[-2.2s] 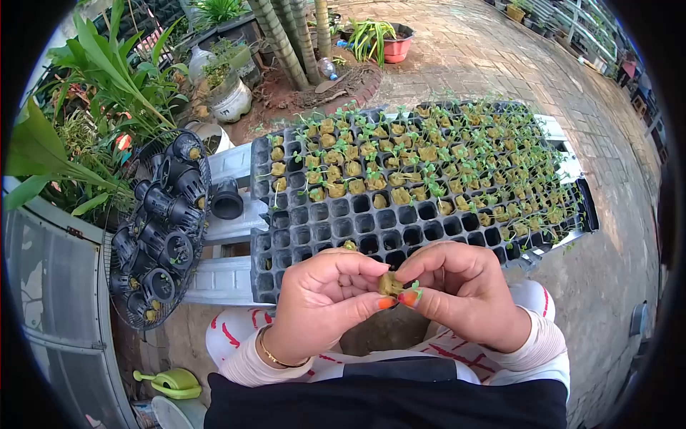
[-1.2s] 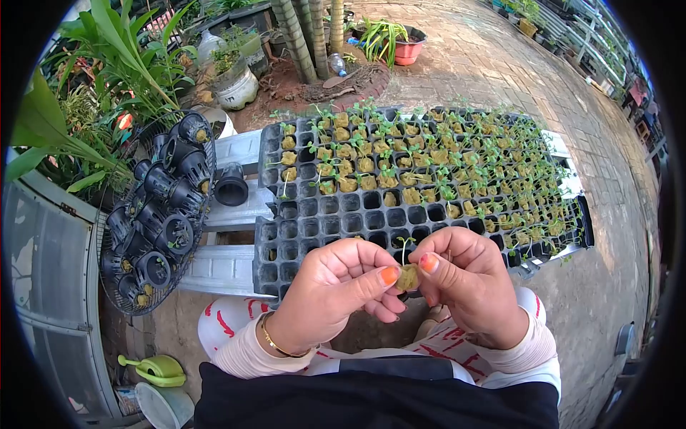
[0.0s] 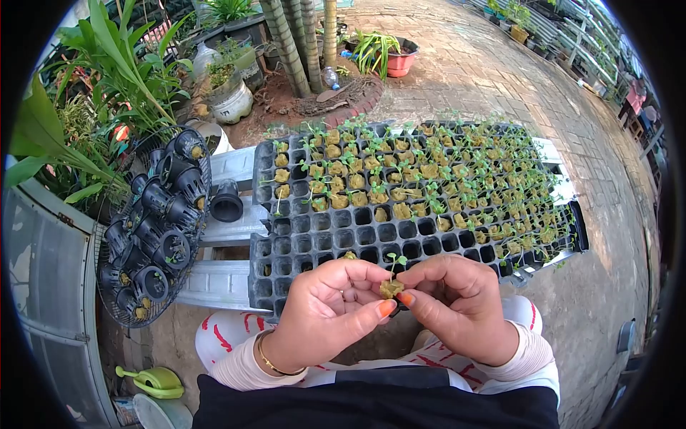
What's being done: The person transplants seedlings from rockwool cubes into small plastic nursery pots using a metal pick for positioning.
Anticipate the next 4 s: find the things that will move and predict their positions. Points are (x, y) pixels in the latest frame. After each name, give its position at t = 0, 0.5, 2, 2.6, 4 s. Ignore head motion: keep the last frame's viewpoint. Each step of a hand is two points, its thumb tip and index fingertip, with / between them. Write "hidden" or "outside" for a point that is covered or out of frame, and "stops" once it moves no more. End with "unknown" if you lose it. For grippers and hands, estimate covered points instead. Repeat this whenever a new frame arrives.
rockwool cube with short seedling: (391, 289) (391, 301) (370, 277) stops
left hand: (383, 309)/(388, 275) (384, 316)/(388, 289) (298, 271)/(299, 242) (294, 262)/(291, 234) (372, 248)/(383, 219)
right hand: (404, 297)/(402, 282) (408, 316)/(402, 295) (381, 286)/(376, 278) (472, 219)/(451, 202) (450, 205)/(438, 204)

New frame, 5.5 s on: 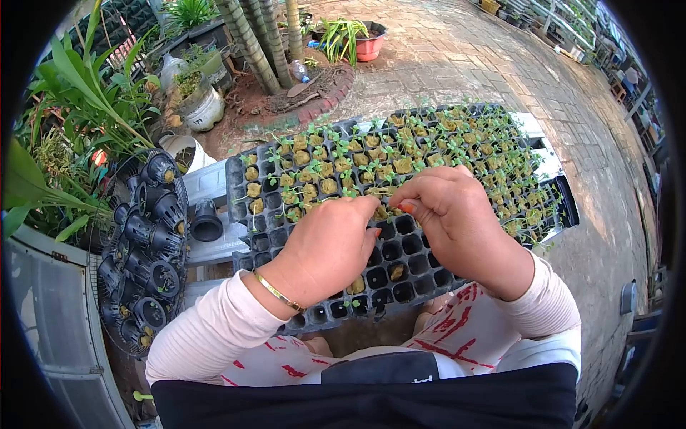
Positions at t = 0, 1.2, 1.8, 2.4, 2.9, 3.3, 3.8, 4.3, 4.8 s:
rockwool cube with long-stemmed seedling: (382, 212) (377, 214) (377, 209) (362, 277) (370, 295) (395, 298) (397, 291) (393, 298) (391, 314)
left hand: (372, 234)/(375, 208) (371, 230)/(372, 208) (375, 228)/(375, 211) (372, 320)/(357, 279) (366, 327)/(360, 280) (385, 349)/(378, 290) (377, 340)/(375, 296) (367, 322)/(367, 291) (375, 330)/(377, 298)
right hand: (416, 202)/(404, 205) (405, 202)/(393, 197) (425, 204)/(413, 199) (428, 286)/(417, 275) (386, 334)/(376, 300) (398, 329)/(389, 304) (406, 317)/(392, 302) (401, 304)/(383, 301) (400, 317)/(384, 312)

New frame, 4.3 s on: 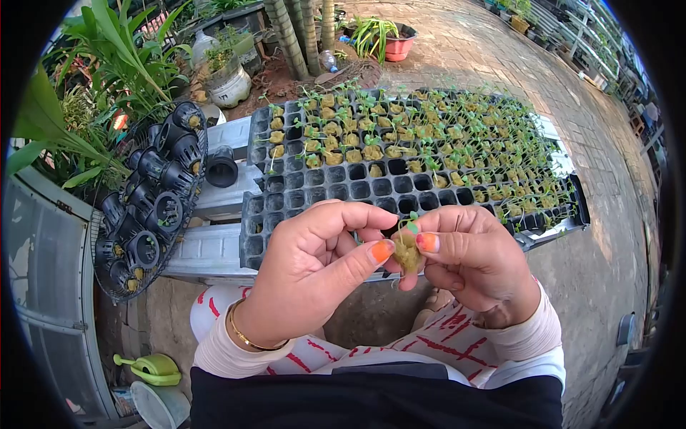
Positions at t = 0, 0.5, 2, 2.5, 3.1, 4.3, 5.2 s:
rockwool cube with long-stemmed seedling: (407, 251) (404, 269) (418, 248) (441, 223) (428, 203) (437, 200) (444, 200)
black slotted plastic net pot: (221, 169) (221, 169) (221, 169) (221, 169) (221, 169) (229, 178) (307, 227)
left hand: (384, 251)/(386, 219) (394, 255)/(397, 224) (394, 263)/(393, 233) (220, 176)/(222, 150) (197, 184)/(197, 162) (212, 180)/(217, 170) (256, 205)/(297, 180)
right hand: (422, 234)/(401, 238) (420, 252)/(401, 251) (417, 270)/(416, 232) (437, 247)/(445, 200) (426, 229)/(434, 182) (433, 224)/(441, 182) (438, 230)/(450, 184)

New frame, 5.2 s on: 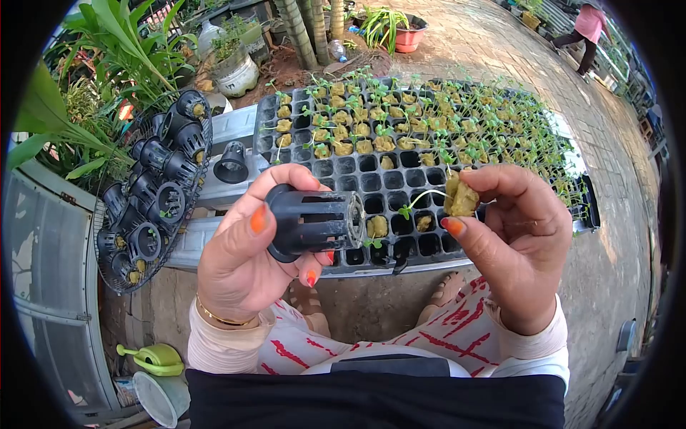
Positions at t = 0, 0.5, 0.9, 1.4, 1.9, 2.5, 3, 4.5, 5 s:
rockwool cube with long-stemmed seedling: (461, 197) (450, 220) (432, 232) (420, 237) (418, 241) (413, 240) (418, 243) (431, 245) (427, 247)
black slotted plastic net pot: (314, 222) (348, 226) (350, 227) (367, 237) (367, 239) (367, 237) (369, 237) (390, 241) (385, 236)
left hand: (258, 199)/(304, 172) (295, 196)/(343, 182) (295, 196)/(343, 183) (338, 217)/(362, 192) (339, 222)/(363, 196) (334, 219)/(361, 192) (337, 215)/(364, 189) (370, 241)/(373, 189) (355, 207)/(369, 188)
right hand: (454, 229)/(468, 180) (451, 237)/(468, 200) (438, 243)/(446, 217) (422, 260)/(433, 223) (421, 263)/(435, 238) (419, 258)/(424, 237) (427, 259)/(429, 231) (436, 245)/(434, 152) (440, 243)/(443, 143)

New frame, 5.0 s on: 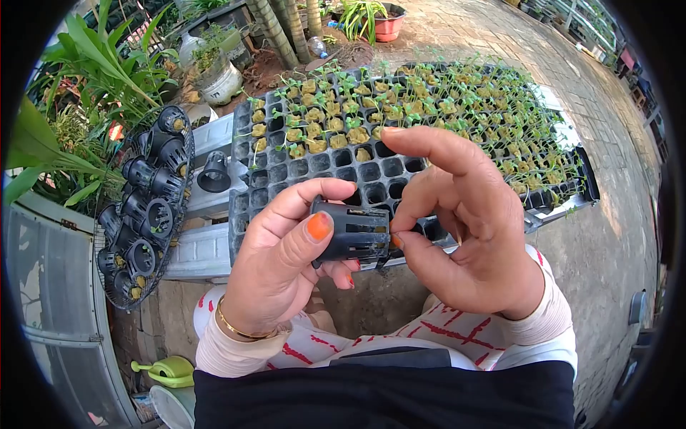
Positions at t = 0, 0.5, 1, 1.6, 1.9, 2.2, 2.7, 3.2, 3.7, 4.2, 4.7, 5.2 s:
rockwool cube with long-stemmed seedling: (393, 240) (388, 224) (394, 242) (391, 239) (393, 239) (394, 239) (387, 227) (390, 227) (393, 231) (391, 228) (388, 225) (386, 222)
black slotted plastic net pot: (350, 233) (334, 225) (341, 231) (341, 232) (341, 231) (343, 233) (338, 228) (340, 229) (342, 233) (353, 243) (398, 198) (397, 182)
thin metal pick: hidden hidden hidden (460, 263) (460, 258) (460, 254) hidden hidden hidden hidden hidden (454, 180)
left hand: (309, 207)/(337, 184) (275, 188)/(334, 177) (284, 192)/(340, 187) (283, 193)/(340, 186) (295, 195)/(344, 187) (287, 196)/(344, 189) (280, 194)/(336, 181) (288, 200)/(335, 176) (298, 210)/(335, 176) (374, 322)/(332, 172) (371, 291)/(351, 185) (346, 235)/(375, 209)
right hand: (413, 234)/(397, 128) (420, 243)/(423, 135) (409, 249)/(374, 198) (412, 247)/(392, 162) (412, 239)/(368, 226) (414, 249)/(395, 177) (413, 244)/(427, 123) (442, 236)/(431, 119) (436, 233)/(417, 128) (380, 286)/(377, 202) (409, 259)/(401, 157) (409, 207)/(390, 153)

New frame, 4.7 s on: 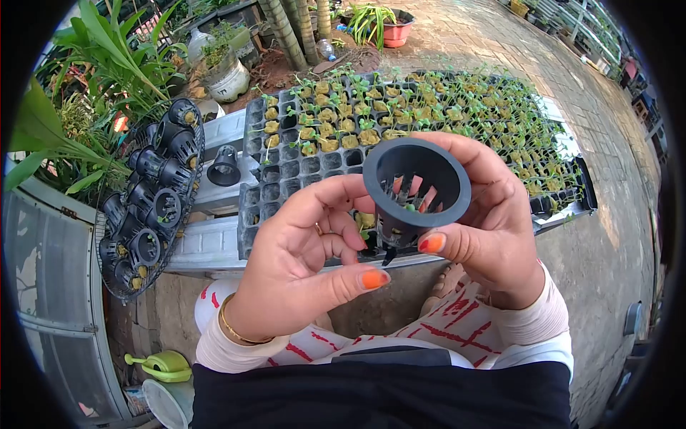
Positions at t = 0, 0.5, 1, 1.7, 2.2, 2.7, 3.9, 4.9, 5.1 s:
rockwool cube with long-stemmed seedling: (402, 219) (400, 216) (393, 211) (396, 205) (391, 203) (399, 199) (411, 199) (386, 210) (381, 220)
black slotted plastic net pot: (414, 193) (412, 179) (408, 177) (414, 171) (410, 171) (415, 164) (430, 158) (401, 228) (402, 217)
thin metal pick: hidden (465, 178) (461, 176) (465, 177) (466, 178) hidden (480, 162) hidden hidden
left hand: (386, 280)/(368, 181) (362, 227)/(388, 206) (376, 220)/(390, 212) (377, 224)/(376, 207) (372, 219)/(376, 205) (366, 210)/(387, 205) (370, 217)/(397, 224) (376, 242)/(361, 172) (375, 246)/(359, 176)
right hand: (423, 249)/(417, 156) (425, 200)/(407, 152) (416, 200)/(403, 155) (413, 197)/(408, 145) (411, 198)/(408, 146) (428, 189)/(416, 152) (442, 181)/(427, 146) (408, 245)/(405, 182) (408, 253)/(407, 174)

